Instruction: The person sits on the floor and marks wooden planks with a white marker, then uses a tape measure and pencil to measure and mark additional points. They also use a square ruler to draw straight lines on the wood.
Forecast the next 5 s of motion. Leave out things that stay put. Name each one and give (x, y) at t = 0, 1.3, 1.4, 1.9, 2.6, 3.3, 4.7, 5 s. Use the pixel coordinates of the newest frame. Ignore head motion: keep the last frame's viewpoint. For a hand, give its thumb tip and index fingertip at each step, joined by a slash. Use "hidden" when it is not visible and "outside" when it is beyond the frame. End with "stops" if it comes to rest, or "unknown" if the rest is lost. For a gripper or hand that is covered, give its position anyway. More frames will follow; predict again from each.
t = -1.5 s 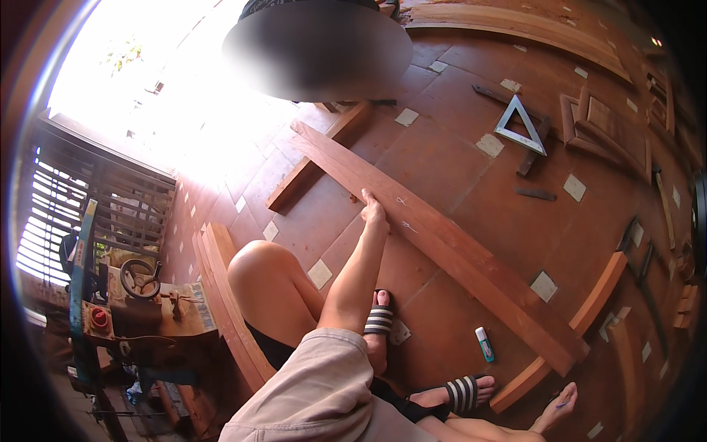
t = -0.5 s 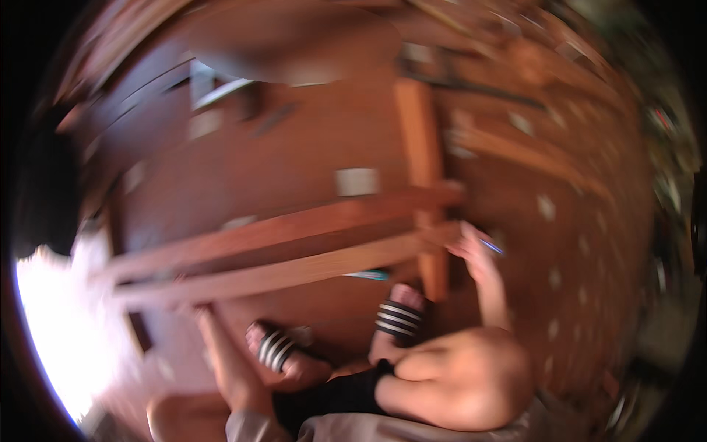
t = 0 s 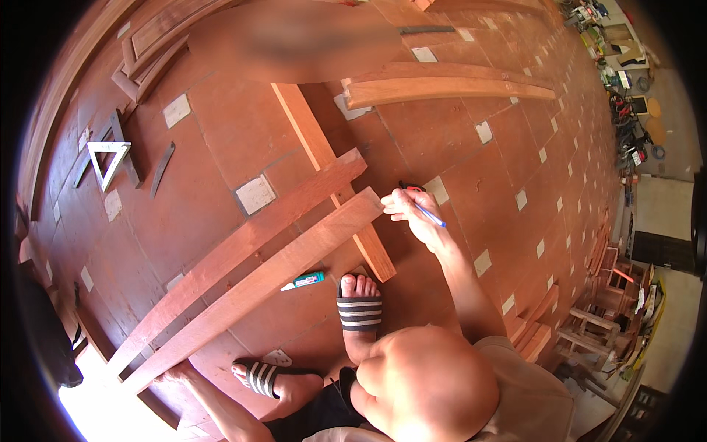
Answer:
long reddish wooden plank: (252, 294) (233, 292) (232, 290) (215, 287) (238, 284) (240, 276) (228, 292) (228, 292)
blue pen: (429, 214) (423, 208) (427, 201) (428, 181) (394, 206) (388, 206) (360, 188) (357, 189)
left hand: (142, 363)/(151, 341) (135, 357)/(145, 344) (138, 347)/(146, 333) (142, 338)/(149, 328) (136, 347)/(145, 330) (131, 346)/(137, 331) (126, 229)/(124, 235) (144, 160)/(132, 169)
right hand: (394, 188)/(383, 197) (393, 191)/(387, 187) (397, 184)/(390, 183) (399, 169)/(393, 166) (364, 189)/(369, 180) (359, 189)/(363, 174) (342, 165)/(348, 147) (340, 164)/(348, 148)

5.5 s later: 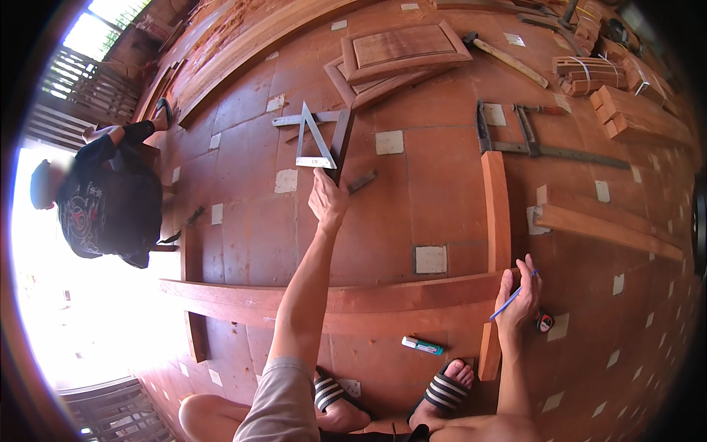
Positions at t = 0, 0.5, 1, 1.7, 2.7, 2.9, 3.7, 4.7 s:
blue pen: (510, 299) (510, 295) (533, 308) (499, 366) (544, 355) (546, 322) (541, 290) (532, 287)
dark L-shaped try square: (342, 135) (357, 150) (333, 162) (512, 261) (493, 260) stops
silver triangle square: (313, 143) (314, 154) (326, 158) stops
left hand: (340, 179)/(322, 175) (339, 193)/(329, 194) (317, 213)/(302, 207) (427, 270)/(434, 244) (442, 273)/(441, 254) stops
right hand: (510, 272)/(521, 262) (509, 269)/(520, 259) (538, 276)/(550, 266) (507, 335)/(502, 333) (541, 319)/(541, 310) (541, 304)/(539, 299) (535, 276)/(529, 276) (526, 278)/(521, 276)

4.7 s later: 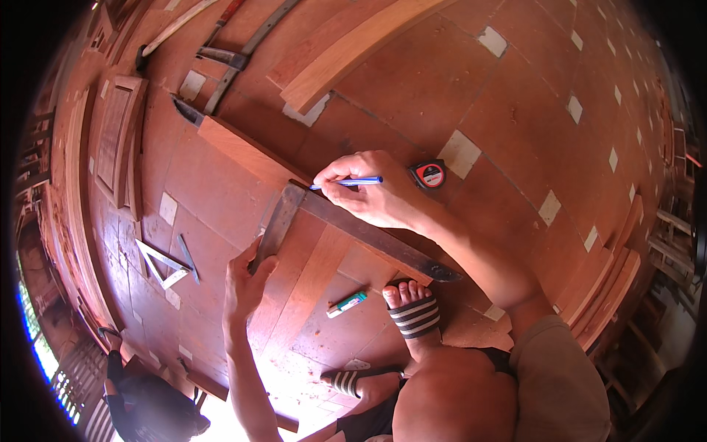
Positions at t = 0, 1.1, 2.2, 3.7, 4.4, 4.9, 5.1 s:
blue pen: (349, 182) (355, 193) (379, 202) (326, 290) (402, 128) (413, 109) (395, 127)
dark L-shaped try square: (285, 209) (285, 208) (288, 206) (180, 265) stops
red and black tape measure: (429, 175) (429, 175) (429, 175) (310, 298) (256, 347) stops
left hand: (276, 259)/(265, 239) (276, 259)/(263, 239) (276, 258)/(265, 238) (318, 313)/(285, 281) (264, 334)/(260, 330) stops
right hand: (325, 189)/(326, 187) (335, 197)/(331, 193) (354, 207)/(351, 202) (303, 322)/(301, 297) (363, 130)/(359, 126) (389, 93)/(375, 93) (370, 125)/(360, 118)

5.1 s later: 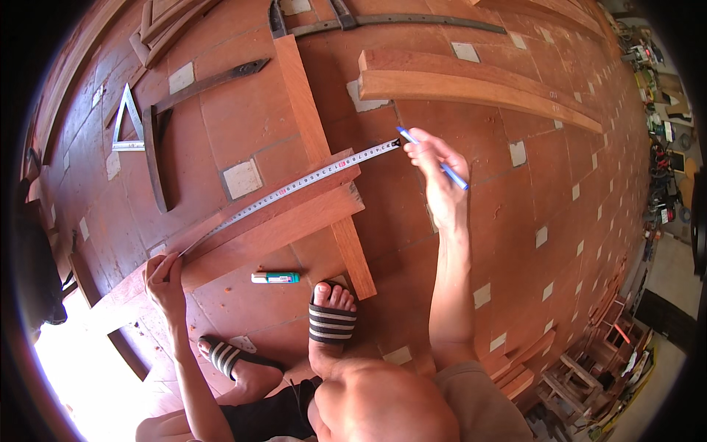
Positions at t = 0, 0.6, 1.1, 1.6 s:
blue pen: (433, 158) (375, 165) (373, 171) (374, 173)
right hand: (420, 143)/(411, 134) (343, 172)/(341, 168) (342, 176)/(339, 172) (346, 178)/(340, 171)

